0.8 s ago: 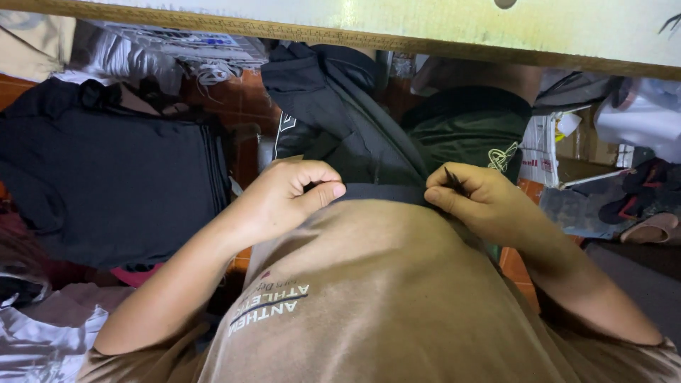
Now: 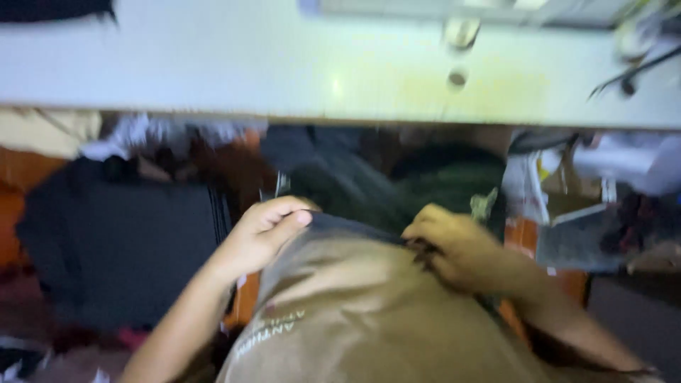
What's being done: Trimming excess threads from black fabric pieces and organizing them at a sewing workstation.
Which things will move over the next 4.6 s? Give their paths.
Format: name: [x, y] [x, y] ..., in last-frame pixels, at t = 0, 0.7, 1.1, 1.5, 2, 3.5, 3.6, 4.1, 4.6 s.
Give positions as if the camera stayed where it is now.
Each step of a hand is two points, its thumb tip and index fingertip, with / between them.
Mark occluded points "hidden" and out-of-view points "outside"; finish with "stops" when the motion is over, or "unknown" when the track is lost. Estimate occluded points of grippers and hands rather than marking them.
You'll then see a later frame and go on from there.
black shirt with white print: [335, 191] [353, 15] [349, 8] [345, 0] [343, 12] [321, 95] stops
red-handled thread snips: [422, 253] [437, 60] [434, 51] [436, 48] [447, 76] [376, 183] [374, 184] [374, 194] [374, 194]
left hand: [308, 214]/[316, 221] outside outside outside [314, 73]/[298, 71] [350, 225]/[354, 210] [338, 215]/[347, 196] [347, 216]/[337, 192] [326, 185]/[325, 159]
right hand: [423, 254]/[406, 241] [434, 22]/[436, 36] [436, 7]/[426, 13] [421, 8]/[423, 5] [437, 40]/[439, 27] [356, 155]/[365, 163] [356, 154]/[368, 162] [365, 164]/[363, 164] [363, 164]/[362, 161]

